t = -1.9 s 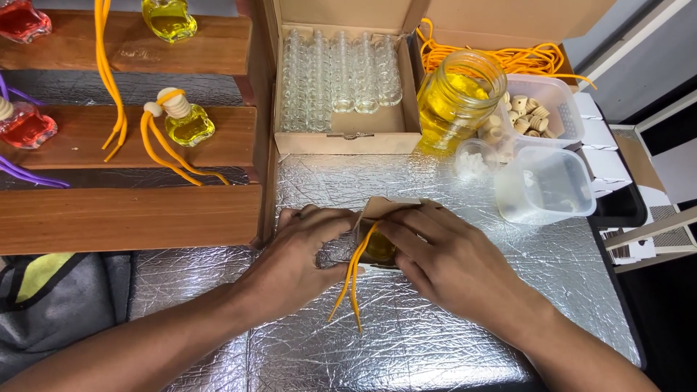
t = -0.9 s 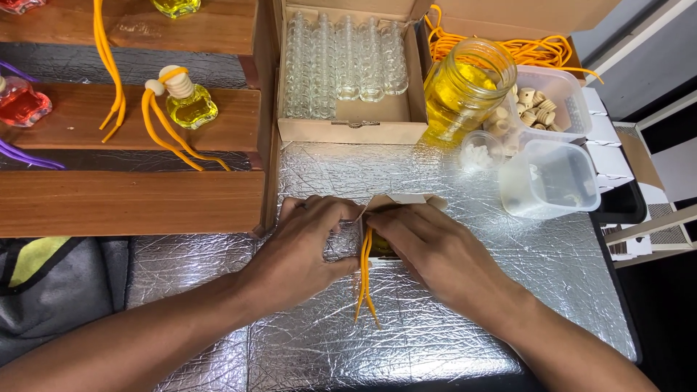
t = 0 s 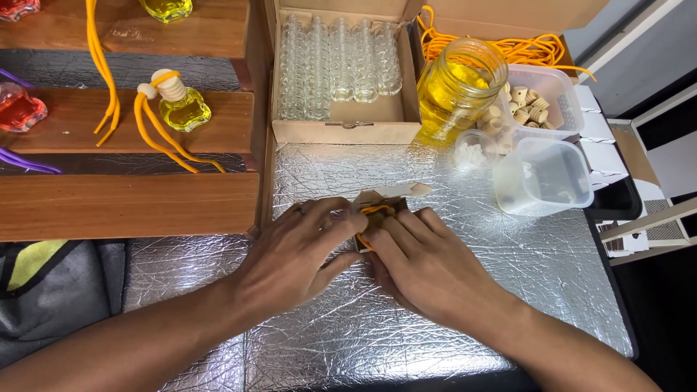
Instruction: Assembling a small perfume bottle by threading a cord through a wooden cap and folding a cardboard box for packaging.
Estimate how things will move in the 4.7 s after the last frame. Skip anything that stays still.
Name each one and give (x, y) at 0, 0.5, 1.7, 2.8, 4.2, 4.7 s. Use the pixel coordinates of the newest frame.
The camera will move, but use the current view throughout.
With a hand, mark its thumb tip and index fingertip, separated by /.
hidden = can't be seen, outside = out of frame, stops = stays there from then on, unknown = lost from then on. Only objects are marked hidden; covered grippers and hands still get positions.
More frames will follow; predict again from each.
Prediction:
left hand: (356, 260)/(362, 223) (357, 260)/(366, 230) stops
right hand: (371, 254)/(368, 240) (388, 253)/(371, 249) (408, 253)/(396, 246) (421, 236)/(407, 215) (400, 234)/(389, 217) (398, 253)/(381, 248)

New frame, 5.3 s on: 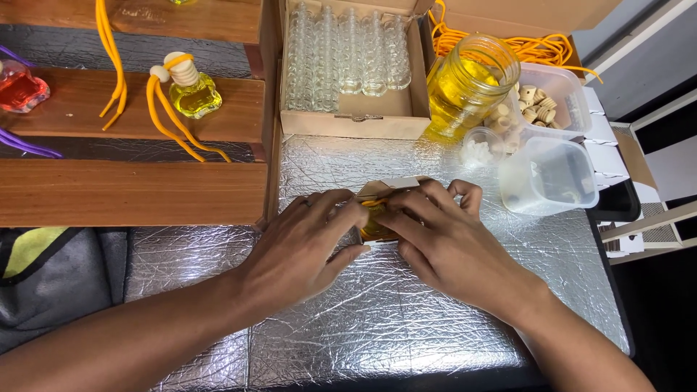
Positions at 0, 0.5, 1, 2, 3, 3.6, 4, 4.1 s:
small white cardboard box: (386, 213) (391, 214) (389, 213) (388, 215) (377, 186) stops
yellow perfume bottle with wooden cap and orange cord: (378, 222) (386, 221) (382, 221) (380, 219) (370, 189) stops
left hand: (364, 250)/(359, 225) (361, 250)/(347, 236) (364, 248)/(382, 217) (358, 250)/(340, 225) (352, 219)/(323, 179) (353, 219)/(330, 164) (351, 218)/(340, 170) (351, 216)/(342, 171)
right hand: (399, 236)/(379, 224) (449, 224)/(446, 235) (416, 243)/(407, 234) (434, 240)/(429, 235) (413, 204)/(430, 195) (412, 201)/(436, 160) (413, 203)/(415, 166) (415, 207)/(415, 168)

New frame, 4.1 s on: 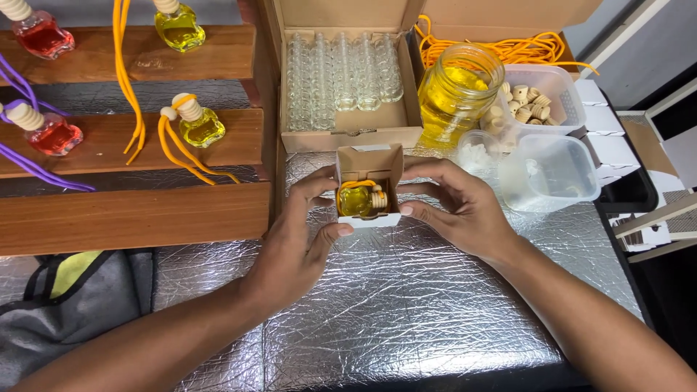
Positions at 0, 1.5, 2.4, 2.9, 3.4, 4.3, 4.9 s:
small white cardboard box: (369, 194) (381, 219) (379, 218) (379, 216) (379, 218) (388, 242) (384, 239)
yellow perfume bottle with wooden cap and orange cord: (360, 200) (363, 230) hidden hidden hidden hidden hidden
left hand: (345, 225)/(334, 184) (357, 250)/(343, 242) (354, 246)/(350, 238) (360, 245)/(349, 235) (359, 247)/(345, 240) (379, 284)/(376, 214) (369, 280)/(370, 246)
right hand: (407, 213)/(402, 176) (414, 239)/(403, 207) (395, 250)/(386, 212) (395, 247)/(379, 218) (392, 258)/(374, 228) (386, 289)/(384, 216) (395, 276)/(376, 214)

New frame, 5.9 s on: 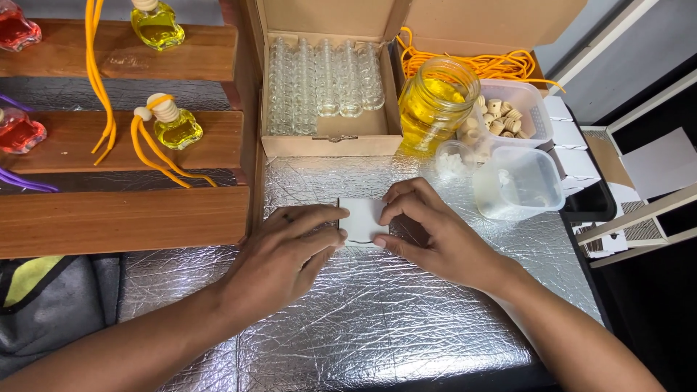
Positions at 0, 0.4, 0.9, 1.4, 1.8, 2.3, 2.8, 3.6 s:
small white cardboard box: (363, 221) (365, 222) (363, 221) (360, 215) (360, 217) (362, 223) (389, 226) (405, 230)
left hand: (329, 248)/(337, 254) (326, 252)/(349, 251) (318, 254)/(350, 249) (325, 252)/(353, 223) (329, 257)/(355, 227) (336, 254)/(337, 209) (342, 264)/(353, 236) (338, 242)/(354, 233)
right hand: (382, 241)/(382, 224) (381, 234)/(381, 218) (379, 240)/(373, 224) (379, 242)/(371, 226) (378, 251)/(372, 231) (381, 256)/(375, 208) (383, 267)/(380, 226) (406, 266)/(398, 235)

